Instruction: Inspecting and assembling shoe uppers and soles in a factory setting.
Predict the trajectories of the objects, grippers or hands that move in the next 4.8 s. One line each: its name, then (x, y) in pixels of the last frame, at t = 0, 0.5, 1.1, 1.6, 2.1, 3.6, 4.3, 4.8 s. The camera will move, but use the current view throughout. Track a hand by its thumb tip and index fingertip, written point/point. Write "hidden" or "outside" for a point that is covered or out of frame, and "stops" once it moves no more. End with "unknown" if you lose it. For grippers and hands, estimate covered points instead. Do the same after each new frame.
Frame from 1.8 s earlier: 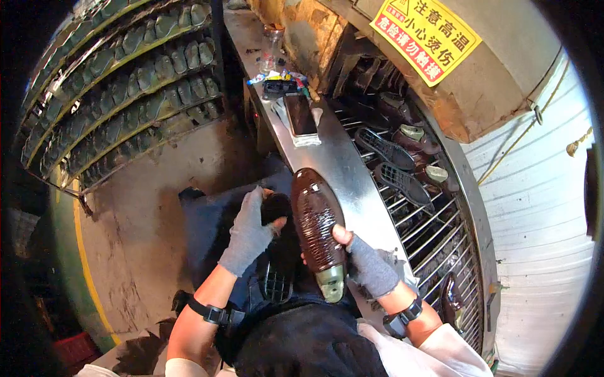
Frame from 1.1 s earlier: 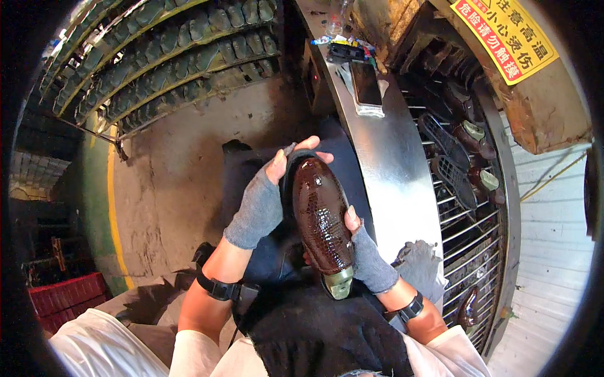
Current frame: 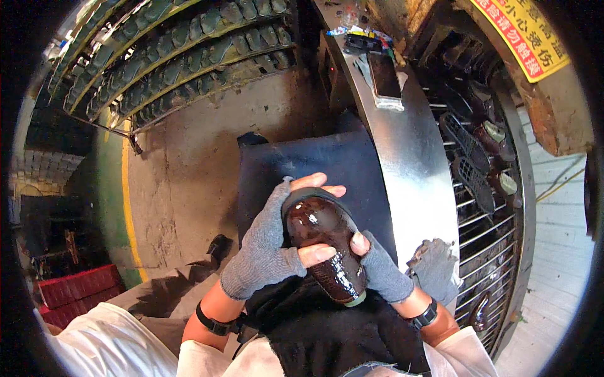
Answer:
glossy brown shoe upper on green last: (326, 247) (330, 241) (357, 232) (363, 264) (355, 300) (341, 256) (334, 256) (507, 257)
black rubber sole: (310, 195) (311, 192) (327, 233) (332, 262) (328, 298) (327, 204) (314, 286) (497, 259)
left hand: (336, 252)/(320, 176) (267, 270)/(246, 175) (317, 201)/(331, 190) (322, 257)/(339, 235) (329, 243)/(340, 259) (322, 251)/(306, 207) (338, 202)/(307, 158) (290, 204)/(302, 199)
right hand: (356, 231)/(322, 239) (395, 226)/(357, 234) (346, 252)/(351, 203) (346, 302)/(357, 232) (350, 326)/(356, 269) (324, 258)/(334, 178) (356, 257)/(342, 235) (499, 264)/(500, 263)

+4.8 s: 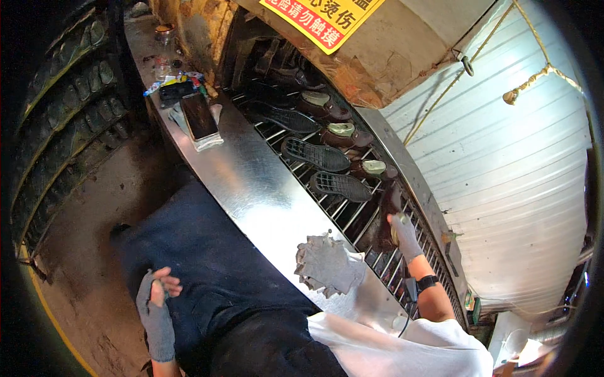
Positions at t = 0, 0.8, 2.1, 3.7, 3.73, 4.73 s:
glossy brown shoe upper on green last: (391, 209) (410, 234) hidden hidden hidden hidden
black rubber sole: (382, 217) (402, 232) hidden hidden hidden hidden
glossy brown shoe upper on green last: (374, 170) (301, 200) (186, 289) (193, 284) (192, 284) (178, 320)
black rubber sole: (341, 187) (210, 255) (201, 233) (169, 227) (168, 226) (165, 277)
left hand: (159, 281)/(169, 269) (199, 243)/(205, 240) (155, 244)/(151, 212) (129, 239)/(165, 211) (135, 240)/(166, 212) (186, 329)/(142, 264)
right hand: (389, 217)/(391, 215) (293, 221)/(290, 186) (240, 302)/(209, 250) (214, 260)/(197, 277) (214, 261)/(197, 277) (211, 295)/(207, 306)

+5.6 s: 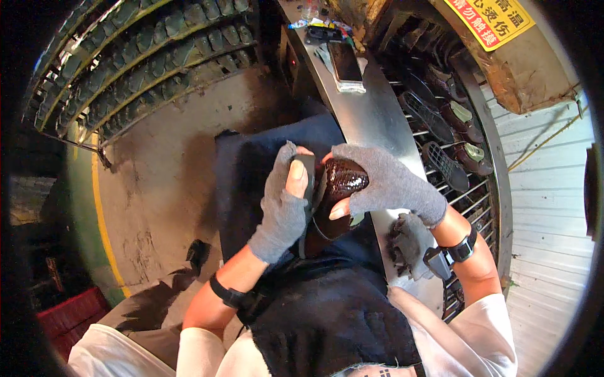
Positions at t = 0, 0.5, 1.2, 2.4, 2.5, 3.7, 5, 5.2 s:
glossy brown shoe upper on green last: (338, 193) (334, 227) (354, 269) (289, 224) (287, 221) (307, 211) hidden hidden
black rubber sole: (306, 203) (302, 225) (325, 272) (308, 199) (308, 196) (288, 232) hidden hidden
black rubber sole: (445, 166) (445, 166) (445, 166) (445, 166) (445, 166) (445, 166) (404, 161) (328, 159)
left hand: (301, 166)/(308, 160) (311, 235)/(305, 199) (320, 216)/(330, 238) (234, 175)/(291, 177) (230, 177)/(288, 178) (264, 148)/(269, 125) (322, 174)/(326, 172) (329, 165)/(324, 154)
right hand: (336, 219)/(330, 169) (324, 260)/(327, 193) (346, 301)/(344, 238) (323, 230)/(322, 230) (319, 233)/(317, 232) (330, 225)/(310, 205) (396, 211)/(397, 165) (451, 170)/(460, 161)

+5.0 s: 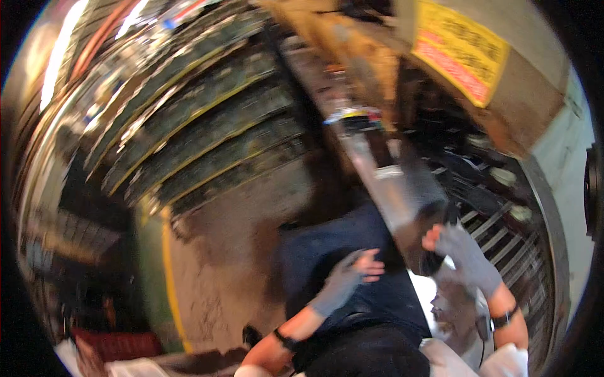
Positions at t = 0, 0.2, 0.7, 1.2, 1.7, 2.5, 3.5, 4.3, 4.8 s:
glossy brown shoe upper on green last: (517, 213) (517, 213) (520, 221) (386, 264) (386, 263) (342, 277) (331, 294) (354, 284) (340, 293)
black rubber sole: (432, 236) (368, 246) (366, 267) (372, 282) (360, 281) (323, 238) (322, 264) (341, 286) (323, 288)
left hand: (369, 256)/(375, 252) (373, 248)/(371, 237) (353, 271)/(353, 261) (357, 235)/(354, 215) (360, 240)/(344, 221) (310, 228)/(339, 213) (339, 299)/(319, 250) (347, 262)/(354, 246) (328, 297)/(335, 268)
right hand: (437, 276)/(433, 236) (495, 218)/(504, 204) (534, 209)/(527, 211) (385, 307)/(388, 257) (408, 256)/(388, 263) (373, 267)/(355, 272) (363, 289)/(348, 297) (376, 297)/(369, 257) (351, 320)/(352, 274)

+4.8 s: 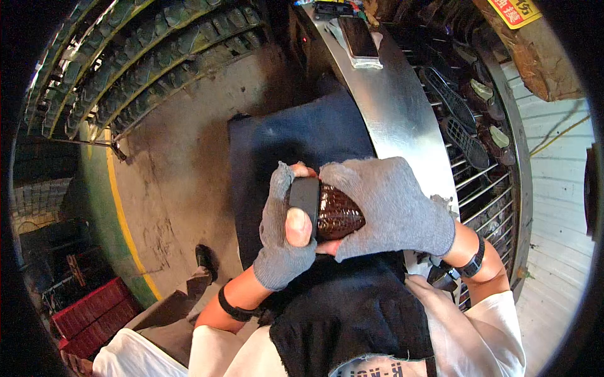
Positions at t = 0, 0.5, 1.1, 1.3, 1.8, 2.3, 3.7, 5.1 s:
glossy brown shoe upper on green last: (338, 213) (369, 251) (351, 252) (363, 192) (326, 174) (424, 203) (314, 145) (497, 224)
black rubber sole: (303, 203) (335, 252) (312, 257) (316, 207) (350, 139) (414, 141) (285, 140) (490, 224)
left hand: (300, 215)/(303, 171) (324, 202)/(335, 222) (309, 203)/(329, 183) (270, 156)/(298, 169) (237, 146)/(293, 140) (274, 196)/(307, 160) (285, 179)/(305, 150) (253, 66)/(284, 69)
right hand: (329, 247)/(329, 181) (343, 298)/(345, 223) (352, 288)/(344, 228) (368, 156)/(329, 175) (297, 300)/(286, 272) (321, 209)/(337, 118) (338, 158)/(320, 140) (497, 219)/(490, 211)

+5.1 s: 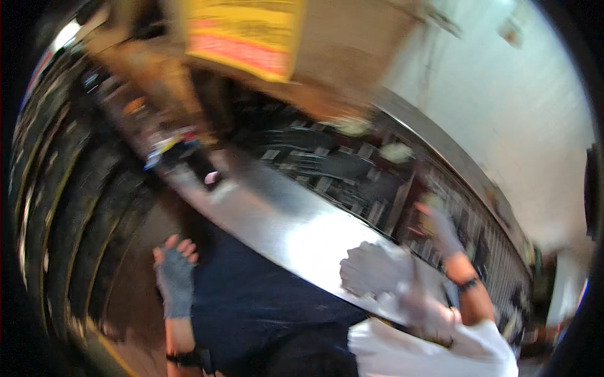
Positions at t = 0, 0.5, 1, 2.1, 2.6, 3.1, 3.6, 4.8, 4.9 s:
glossy brown shoe upper on green last: (427, 213) hidden hidden hidden (462, 240) hidden hidden hidden hidden
black rubber sole: (421, 219) hidden hidden hidden (455, 240) hidden hidden hidden hidden
glossy brown shoe upper on green last: (396, 155) (396, 155) (396, 155) (396, 155) (396, 155) (399, 163) (287, 275) (244, 328) (242, 327)
black rubber sole: (340, 167) (340, 167) (340, 167) (340, 167) (285, 299) (265, 296) (264, 316) (203, 288) hidden
left hand: (154, 249)/(176, 234) (160, 215)/(173, 207) (179, 186)/(187, 178) (232, 329)/(227, 316) (231, 298)/(239, 282) (263, 301)/(258, 290) (234, 290)/(224, 260) (179, 300)/(201, 266) unknown
right hand: (426, 206)/(417, 203) (368, 278)/(371, 240) (407, 283)/(407, 257) (368, 208)/(375, 179) (322, 306)/(292, 275) (405, 144)/(399, 153) (330, 292)/(307, 246) (268, 296)/(254, 308) (265, 295)/(252, 303)

